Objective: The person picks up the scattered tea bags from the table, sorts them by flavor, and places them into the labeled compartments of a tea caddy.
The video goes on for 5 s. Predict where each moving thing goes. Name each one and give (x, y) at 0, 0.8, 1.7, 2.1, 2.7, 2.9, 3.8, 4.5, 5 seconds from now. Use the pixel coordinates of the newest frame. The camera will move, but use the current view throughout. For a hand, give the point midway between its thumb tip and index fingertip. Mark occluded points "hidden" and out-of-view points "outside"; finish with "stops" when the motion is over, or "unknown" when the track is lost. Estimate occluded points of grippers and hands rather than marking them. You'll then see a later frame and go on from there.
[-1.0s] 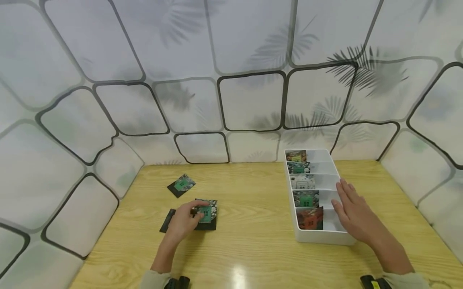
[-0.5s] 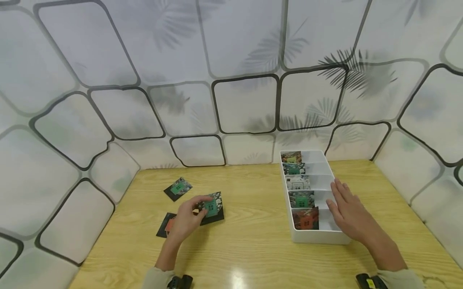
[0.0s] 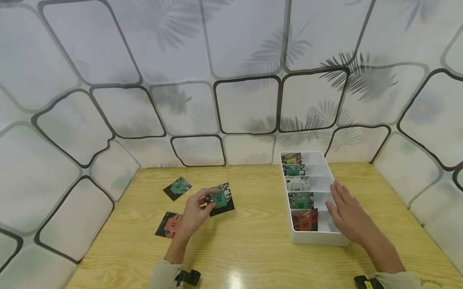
teal-green tea bag with white flower print: (219, 199) (231, 190) (251, 178) (257, 174) (269, 167) (272, 168) (288, 161) (293, 160) (294, 162)
left hand: (218, 197) (229, 187) (249, 175) (256, 170) (267, 163) (271, 163) (287, 158) (293, 157) (294, 159)

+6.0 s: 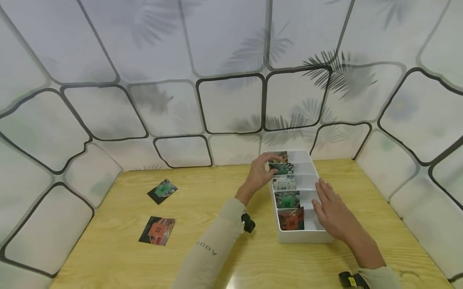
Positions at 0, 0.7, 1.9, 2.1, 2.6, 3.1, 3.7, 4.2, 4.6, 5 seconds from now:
left hand: (278, 165) (267, 172) (232, 171) (222, 170) (203, 166) (190, 167) (169, 170) (163, 178) (164, 185) (165, 189)

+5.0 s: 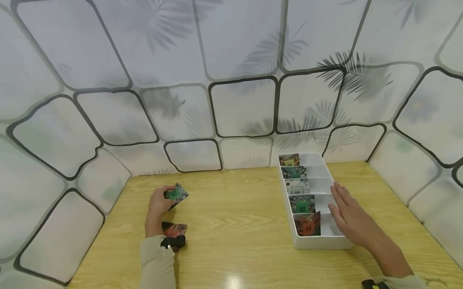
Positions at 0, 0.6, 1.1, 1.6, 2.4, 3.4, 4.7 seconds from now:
bright green and black tea bag: (174, 195) (172, 198) (173, 194) (176, 189) (187, 176) (203, 168) (237, 172)
left hand: (175, 194) (172, 194) (171, 190) (175, 185) (188, 173) (204, 166) (235, 170)

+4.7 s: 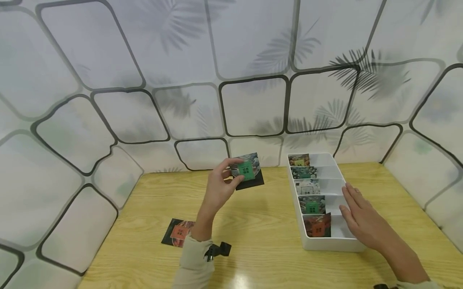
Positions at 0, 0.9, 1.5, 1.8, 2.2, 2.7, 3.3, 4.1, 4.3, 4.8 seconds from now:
bright green and black tea bag: (247, 171) (271, 181) (284, 185) (291, 186) (301, 185) (312, 188) (316, 194) (314, 205) stops
left hand: (244, 169) (269, 178) (280, 181) (287, 182) (297, 182) (308, 185) (312, 190) (309, 193) (308, 193) (295, 198)

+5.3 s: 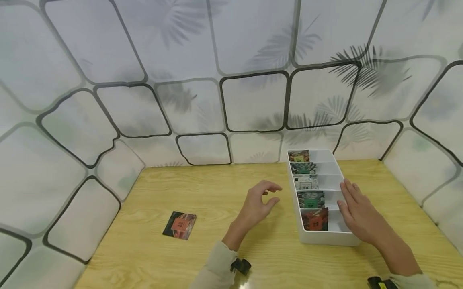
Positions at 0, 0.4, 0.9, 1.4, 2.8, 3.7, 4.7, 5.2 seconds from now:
red and black tea bag: (179, 226) (179, 226) (179, 226) (179, 226) (179, 226) (179, 225) (177, 220) (184, 213)
left hand: (280, 194) (273, 192) (265, 190) (253, 185) (195, 200) (183, 217) (182, 216) (186, 207)

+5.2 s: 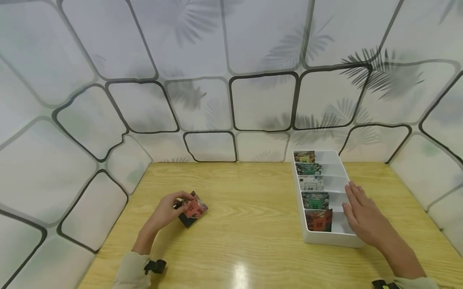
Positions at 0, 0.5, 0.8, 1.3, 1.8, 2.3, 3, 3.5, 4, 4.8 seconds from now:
red and black tea bag: (191, 209) (208, 205) (220, 202) (241, 199) (258, 199) (266, 198) (288, 197) (310, 200) (322, 205) (323, 217)
left hand: (192, 203) (207, 199) (219, 197) (238, 194) (254, 193) (263, 191) (282, 190) (301, 193) (312, 198) (314, 209)

